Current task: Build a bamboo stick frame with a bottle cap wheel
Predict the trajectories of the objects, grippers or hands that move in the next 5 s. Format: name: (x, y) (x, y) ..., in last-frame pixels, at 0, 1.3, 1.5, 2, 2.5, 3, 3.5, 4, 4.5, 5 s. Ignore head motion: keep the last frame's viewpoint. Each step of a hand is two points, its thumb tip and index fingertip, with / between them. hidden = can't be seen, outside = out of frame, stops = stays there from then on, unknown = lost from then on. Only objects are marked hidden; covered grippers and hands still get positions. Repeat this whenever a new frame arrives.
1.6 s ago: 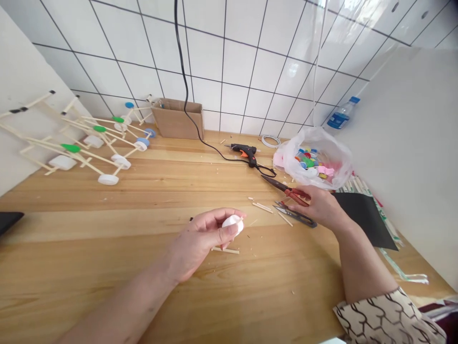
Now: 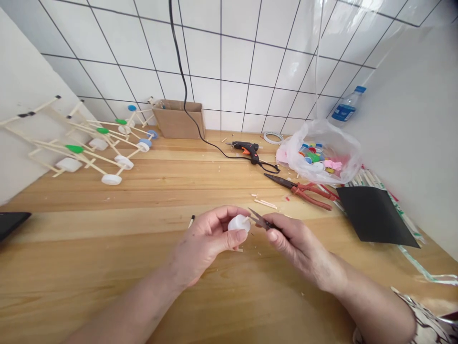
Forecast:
metal thread snips: (266, 225) (260, 231) (261, 231) (271, 223) (276, 207) (285, 212) (294, 215) stops
white bottle cap wheel with axle: (239, 226) (242, 232) (242, 232) (242, 230) (240, 224) (247, 232) (250, 231) (243, 237) stops
bamboo stick frame: (235, 249) (235, 249) (235, 249) (235, 249) (235, 249) (235, 249) (235, 249) (228, 248) (228, 253) (228, 256)
left hand: (252, 231)/(251, 218) (256, 245)/(255, 227) (256, 246)/(255, 229) (255, 242)/(253, 223) (243, 214)/(248, 216) (251, 225)/(249, 224) (237, 219)/(238, 212) (231, 219)/(236, 224) (229, 221)/(234, 228) (228, 224)/(233, 229)
right hand: (266, 228)/(263, 241) (260, 238)/(264, 249) (260, 239)/(266, 249) (265, 231)/(269, 243) (274, 209)/(274, 211) (264, 232)/(261, 210) (257, 237)/(251, 231) (252, 240)/(244, 236) (252, 241)/(242, 237) (251, 244)/(241, 237)

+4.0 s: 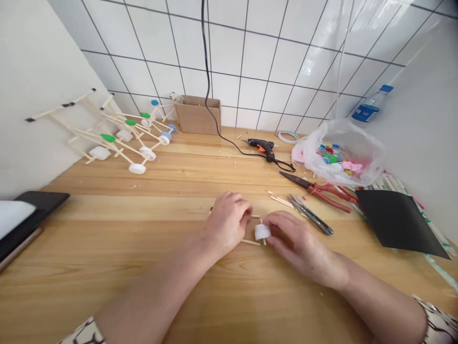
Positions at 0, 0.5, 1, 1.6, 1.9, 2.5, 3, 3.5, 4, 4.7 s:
bamboo stick frame: (246, 241) (246, 245) (246, 248) (246, 249) (245, 247) (244, 245) (250, 247) (253, 247) stops
left hand: (248, 213)/(252, 219) (246, 215)/(251, 222) (245, 218)/(250, 224) (246, 219)/(251, 225) (250, 217)/(252, 223) (246, 253)/(245, 244) (245, 242)/(247, 250) (248, 242)/(247, 250) (248, 241)/(247, 249) (251, 240)/(248, 249)

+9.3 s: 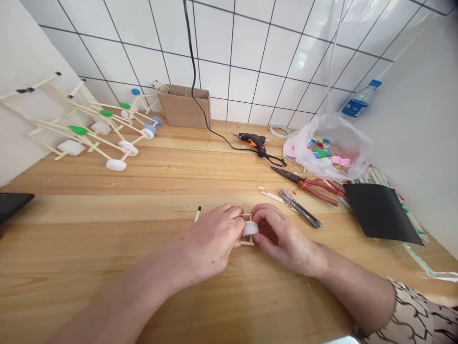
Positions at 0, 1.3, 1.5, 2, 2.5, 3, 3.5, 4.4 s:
white bottle cap wheel with axle: (250, 228) (252, 230) (253, 230) (254, 227) (253, 226) (253, 228) (253, 228) (261, 230)
bamboo stick frame: (244, 243) (238, 241) (230, 229) (231, 224) (238, 237) (236, 238) (236, 238) (240, 238)
left hand: (237, 237)/(237, 248) (235, 245)/(245, 229) (234, 226)/(246, 203) (244, 220)/(251, 202) (245, 237)/(257, 215) (242, 235)/(250, 221) (239, 235)/(249, 221) (249, 236)/(259, 215)
right hand: (258, 235)/(253, 227) (251, 246)/(248, 219) (251, 246)/(248, 217) (251, 241)/(249, 214) (250, 240)/(248, 211) (249, 243)/(248, 212) (255, 247)/(256, 208) (269, 213)/(260, 218)

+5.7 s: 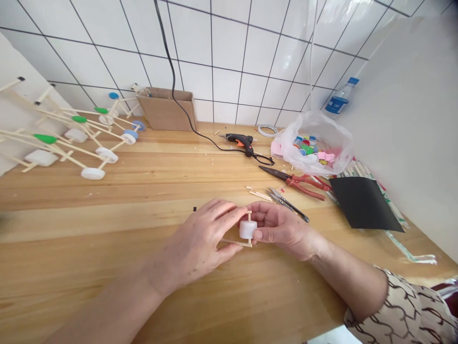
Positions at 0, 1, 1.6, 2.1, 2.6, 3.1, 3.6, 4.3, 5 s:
white bottle cap wheel with axle: (248, 229) (248, 230) (247, 230) (248, 230) (247, 230) (246, 228) (246, 228) (246, 225) (247, 220)
bamboo stick frame: (226, 240) (226, 240) (226, 240) (225, 240) (225, 241) (222, 239) (221, 238) (222, 234) (222, 228)
left hand: (238, 238)/(249, 213) (239, 238)/(249, 214) (239, 238)/(248, 211) (237, 238)/(246, 213) (236, 238)/(246, 215) (233, 234)/(243, 213) (234, 235)/(244, 215) (234, 236)/(244, 211) (238, 233)/(241, 201)
right hand: (251, 238)/(244, 214) (251, 236)/(244, 214) (251, 238)/(242, 213) (251, 238)/(242, 213) (250, 239)/(241, 214) (253, 245)/(244, 209) (247, 247)/(239, 212) (246, 239)/(240, 211) (245, 235)/(242, 208)

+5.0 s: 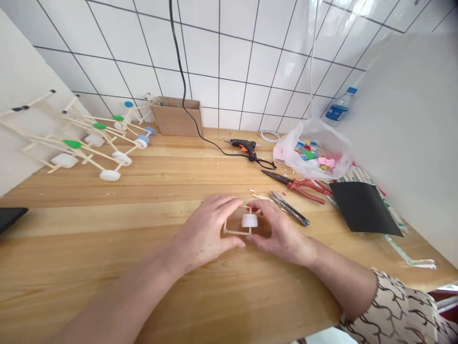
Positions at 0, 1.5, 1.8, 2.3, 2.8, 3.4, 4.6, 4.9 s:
white bottle cap wheel with axle: (250, 221) (248, 225) (247, 222) (239, 205) (237, 202) (240, 204) (233, 202) (233, 202)
bamboo stick frame: (226, 227) (226, 234) (223, 231) (221, 220) (221, 217) (223, 220) (220, 216) (220, 216)
black hot glue gun: (246, 146) (246, 146) (246, 146) (247, 146) (252, 128) (284, 171) (282, 198) (281, 197)
left hand: (241, 233)/(245, 203) (231, 234)/(245, 216) (228, 233)/(242, 211) (225, 221)/(232, 197) (226, 216)/(230, 195) (230, 219)/(234, 195) (219, 212)/(225, 194) (219, 212)/(224, 195)
right hand: (248, 235)/(245, 210) (249, 239)/(242, 212) (254, 247)/(242, 208) (252, 147)/(255, 144) (242, 133)/(245, 130) (278, 181)/(271, 182) (278, 210)/(277, 217) (277, 209)/(278, 217)

